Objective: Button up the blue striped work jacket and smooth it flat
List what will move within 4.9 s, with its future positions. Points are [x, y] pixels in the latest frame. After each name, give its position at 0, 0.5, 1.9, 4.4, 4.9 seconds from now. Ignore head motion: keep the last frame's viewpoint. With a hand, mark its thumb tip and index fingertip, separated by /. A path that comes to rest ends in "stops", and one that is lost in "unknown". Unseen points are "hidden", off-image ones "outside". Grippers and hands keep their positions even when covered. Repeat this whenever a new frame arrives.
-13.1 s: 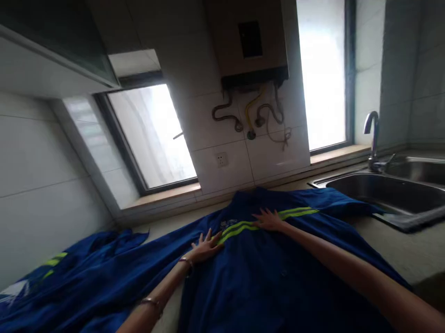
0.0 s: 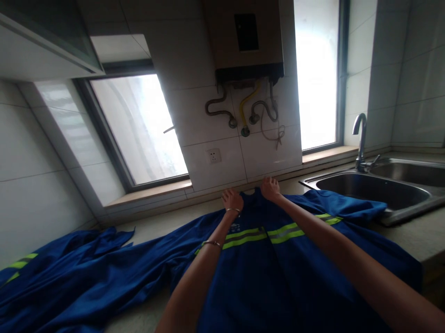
left hand: [239, 195]/[231, 189] [250, 218]/[247, 210] [247, 215]/[244, 207] unknown
right hand: [262, 185]/[266, 176] [256, 205]/[258, 202] [244, 200]/[249, 205] unknown

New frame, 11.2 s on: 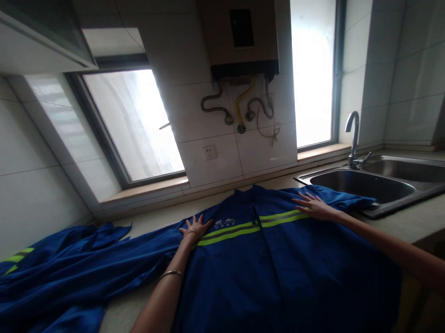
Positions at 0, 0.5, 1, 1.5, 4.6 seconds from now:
blue work jacket with yellow stripes: [269, 257] [267, 257] [259, 249] [255, 243] [261, 261]
left hand: [211, 220]/[202, 214] [233, 220]/[229, 212] [227, 214]/[224, 207] [224, 210]/[221, 204] [250, 283]/[254, 289]
right hand: [299, 208]/[295, 200] [268, 208]/[271, 200] [257, 201]/[261, 196] [254, 195]/[259, 192] unknown

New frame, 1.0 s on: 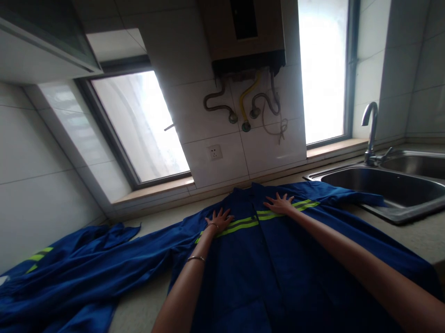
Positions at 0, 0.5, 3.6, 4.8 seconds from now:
blue work jacket with yellow stripes: [266, 253] [262, 246] [269, 273] [269, 255]
left hand: [233, 216]/[229, 208] [230, 211]/[227, 205] [257, 299]/[262, 304] [254, 215]/[253, 212]

